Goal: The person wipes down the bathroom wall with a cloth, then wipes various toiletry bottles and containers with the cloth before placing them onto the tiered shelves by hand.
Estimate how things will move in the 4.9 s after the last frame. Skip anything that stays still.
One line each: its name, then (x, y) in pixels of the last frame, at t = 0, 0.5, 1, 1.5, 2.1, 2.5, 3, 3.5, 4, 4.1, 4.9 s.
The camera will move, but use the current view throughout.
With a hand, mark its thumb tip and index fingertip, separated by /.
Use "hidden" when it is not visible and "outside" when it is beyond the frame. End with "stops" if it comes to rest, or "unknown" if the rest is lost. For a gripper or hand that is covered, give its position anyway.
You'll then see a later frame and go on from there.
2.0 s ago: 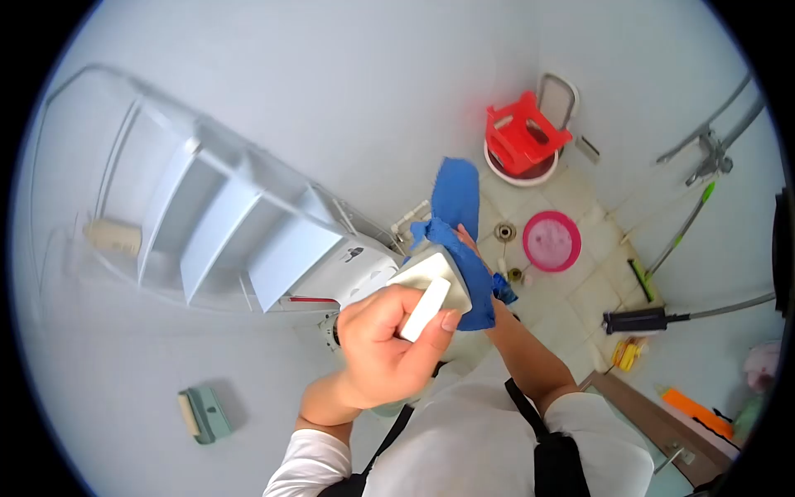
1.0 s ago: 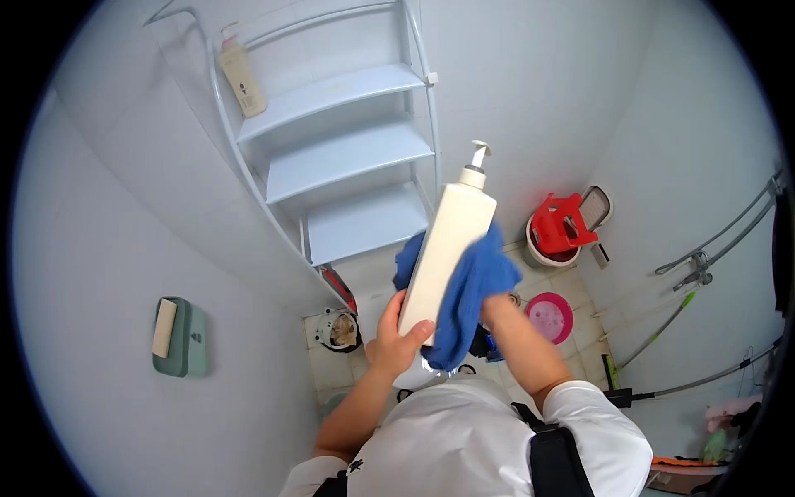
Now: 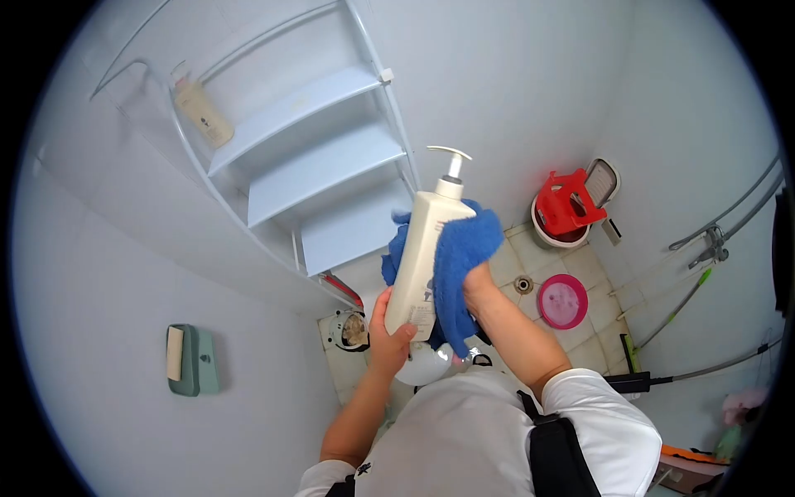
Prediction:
blue cloth: (460, 258) (469, 243) (470, 259) (456, 257) (436, 312) (414, 313) (422, 339) (452, 342) (457, 342) (455, 345) (483, 344)
large cream pump bottle: (425, 258) (414, 265) (417, 280) (412, 266) (379, 269) (365, 247) (314, 244) (202, 112) (201, 111) (201, 110) (222, 87)
left hand: (417, 326)/(397, 289) (407, 323)/(373, 301) (403, 330)/(373, 303) (413, 324)/(373, 301) (360, 271)/(375, 232) (373, 266)/(319, 245) (297, 248)/(264, 225) (180, 99)/(176, 88) (203, 114)/(162, 117) (212, 118)/(166, 122) (238, 96)/(198, 96)
right hand: (448, 213)/(436, 204) (457, 207)/(447, 202) (455, 214)/(449, 208) (437, 226)/(429, 218) (392, 269)/(382, 259) (415, 269)/(390, 273) (415, 304)/(409, 313) (466, 302)/(453, 312) (470, 304)/(455, 312) (469, 306)/(454, 315) (495, 313)/(478, 319)

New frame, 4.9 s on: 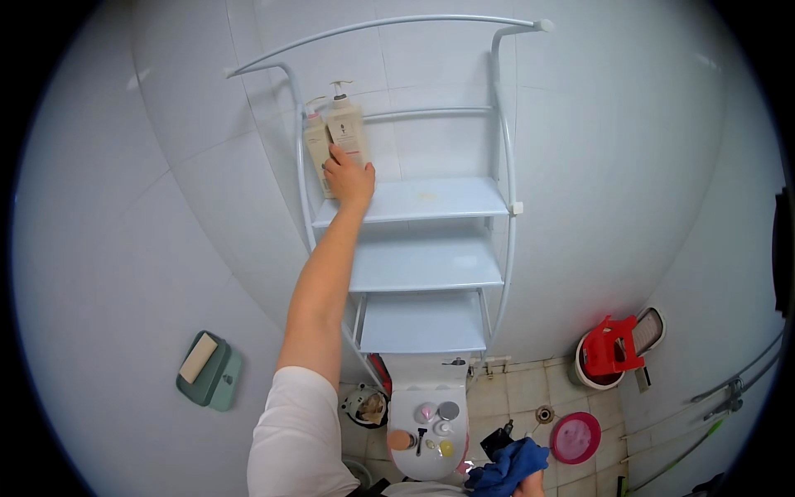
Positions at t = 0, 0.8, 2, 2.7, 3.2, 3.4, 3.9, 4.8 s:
blue cloth: (509, 468) (553, 471) (578, 483) (597, 471) (618, 412) (645, 431) (622, 427) (605, 402)
large cream pump bottle: (349, 143) (402, 140) stops
white Dove bottle: (543, 440) (543, 440) (559, 439) (601, 424) (626, 386) (680, 397) (608, 468) (591, 448)
left hand: (369, 166)/(331, 146) (489, 399)/(492, 381) (550, 451)/(549, 445) (574, 433)/(575, 426) (611, 422)/(605, 407) (651, 440)/(641, 431) (560, 483)/(559, 471) (561, 471)/(543, 452)
right hand: (529, 445)/(513, 447) (574, 459)/(570, 448) (590, 482)/(581, 479) (612, 471)/(604, 463) (619, 412)/(610, 405) (636, 434)/(634, 420) (629, 417)/(623, 403) (603, 395)/(597, 377)

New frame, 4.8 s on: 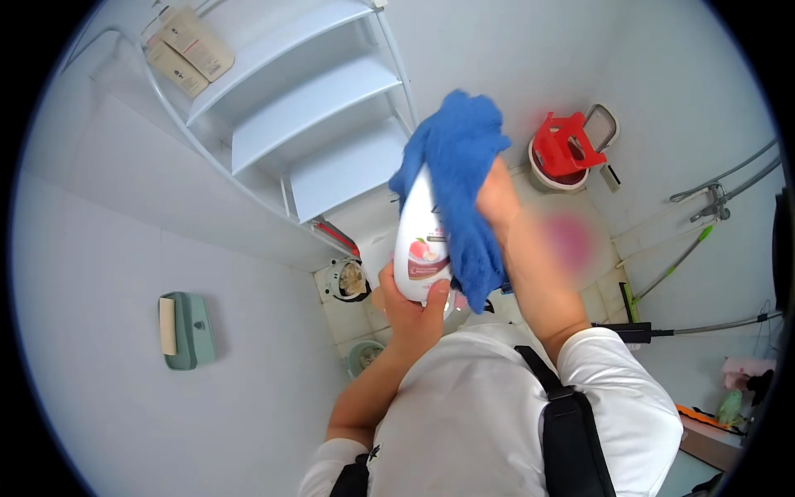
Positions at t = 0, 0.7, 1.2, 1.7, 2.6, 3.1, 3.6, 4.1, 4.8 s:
blue cloth: (462, 174) (405, 278) (397, 318) (397, 228) (468, 176) (472, 184) (544, 237) (600, 306) (572, 317)
white Dove bottle: (424, 236) (347, 269) (349, 298) (328, 203) (235, 23) (225, 14) (241, 27) stops
left hand: (441, 280)/(408, 257) (348, 247)/(334, 212) (362, 296)/(317, 277) (345, 211)/(330, 194) (237, 32)/(233, 29) (259, 21)/(256, 15) (391, 100)/(391, 81) (506, 276)/(503, 272) (519, 278)/(517, 277)
right hand: (444, 163)/(437, 145) (371, 251)/(359, 243) (382, 256)/(364, 263) (370, 216)/(377, 188) (444, 175)/(447, 169) (446, 188)/(452, 181) (537, 237)/(540, 209) (601, 293)/(606, 293) (569, 316)/(570, 314)

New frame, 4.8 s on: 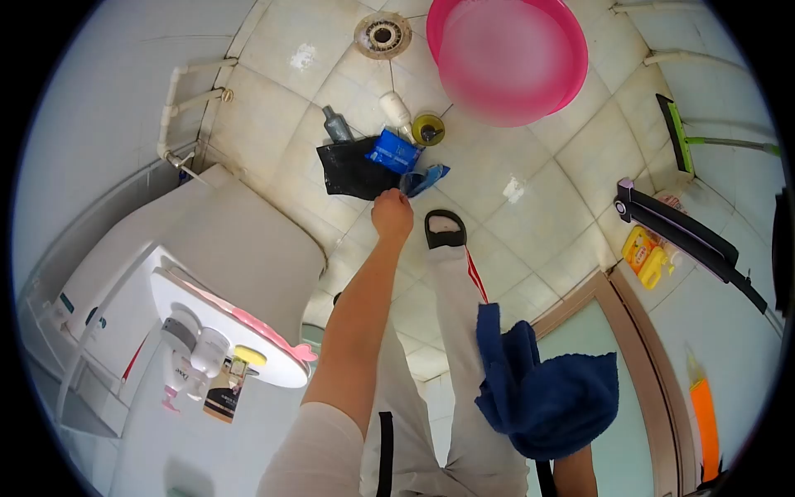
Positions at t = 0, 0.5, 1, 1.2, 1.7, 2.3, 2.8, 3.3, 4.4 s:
blue cloth: (547, 391) outside hidden hidden hidden hidden hidden (602, 365) hidden
blue refill pouch: (424, 180) (292, 461) hidden hidden hidden hidden hidden hidden hidden
left hand: (405, 199)/(401, 200) (297, 430)/(293, 434) unknown
right hand: (538, 388)/(545, 369) outside unknown

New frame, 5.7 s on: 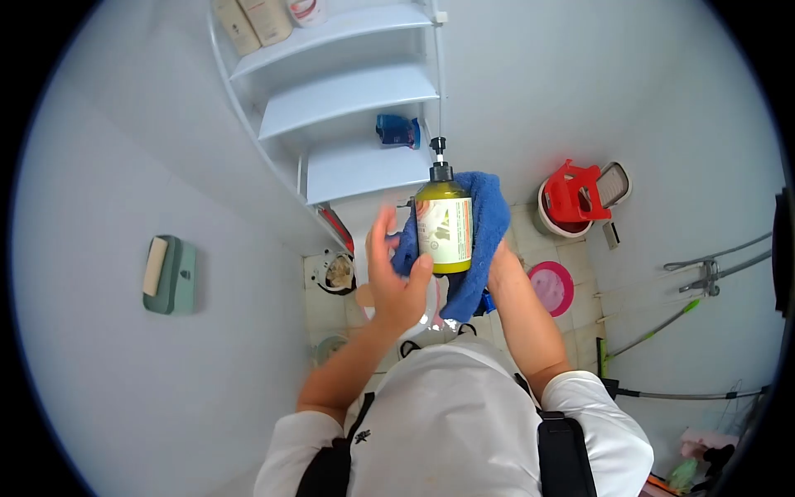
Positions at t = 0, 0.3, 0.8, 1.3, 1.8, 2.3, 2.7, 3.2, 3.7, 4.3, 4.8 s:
blue cloth: (484, 236) (492, 224) (473, 230) (421, 235) (416, 245) (482, 178) (513, 197) (515, 198) (545, 256) (504, 357) (475, 315)
yellow-green pump bottle: (443, 224) (449, 213) (430, 227) (384, 239) (385, 243) (349, 51) outside outside hidden hidden hidden
left hand: (420, 252)/(393, 215) (445, 247)/(417, 211) (443, 262)/(404, 214) (403, 271)/(349, 244) (398, 274)/(356, 237) (373, 55)/(355, 41) outside outside (378, 115)/(360, 94) (380, 297)/(364, 278) (348, 295)/(337, 264)
right hand: (472, 182)/(437, 186) (461, 195)/(465, 172) (444, 202)/(438, 189) (402, 222)/(405, 209) (388, 236)/(399, 206) (498, 161)/(490, 156) (528, 175)/(516, 174) (527, 178)/(516, 179) (597, 240)/(574, 227) (564, 329)/(550, 319) (523, 301)/(490, 288)

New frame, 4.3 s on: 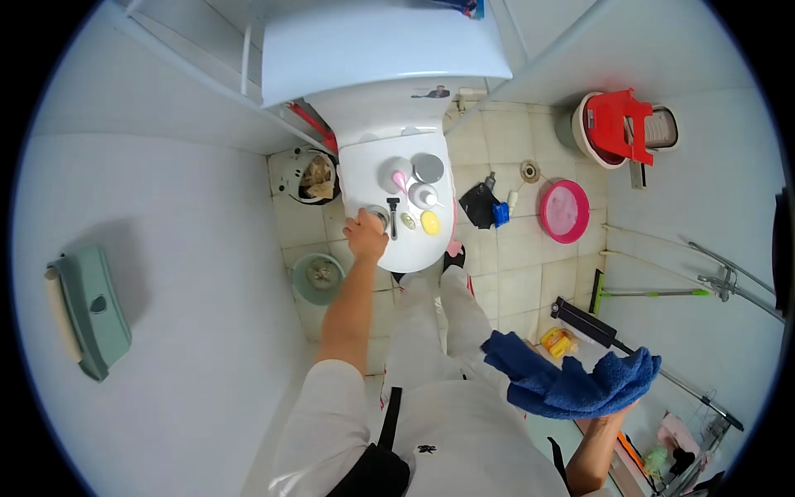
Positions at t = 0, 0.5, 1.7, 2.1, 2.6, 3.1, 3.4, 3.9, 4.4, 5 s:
blue cloth: (571, 379) (588, 387) (685, 448) (719, 422) (682, 433) (607, 401) (536, 401) (654, 301) (642, 242) (656, 279)
canister with peach lid: (373, 220) (381, 296) (731, 407) (703, 447) (713, 420) (614, 385) (357, 132) outside outside outside
left hand: (384, 236)/(360, 208) (374, 341)/(340, 282) (674, 486)/(708, 440) outside/(684, 447) (650, 467)/(664, 478) (607, 454)/(587, 413) (459, 195)/(337, 125) outside (361, 60)/(322, 50) (402, 161)/(391, 155)
right hand: (643, 367)/(637, 357) (644, 376)/(621, 358) (727, 424)/(730, 396) unknown

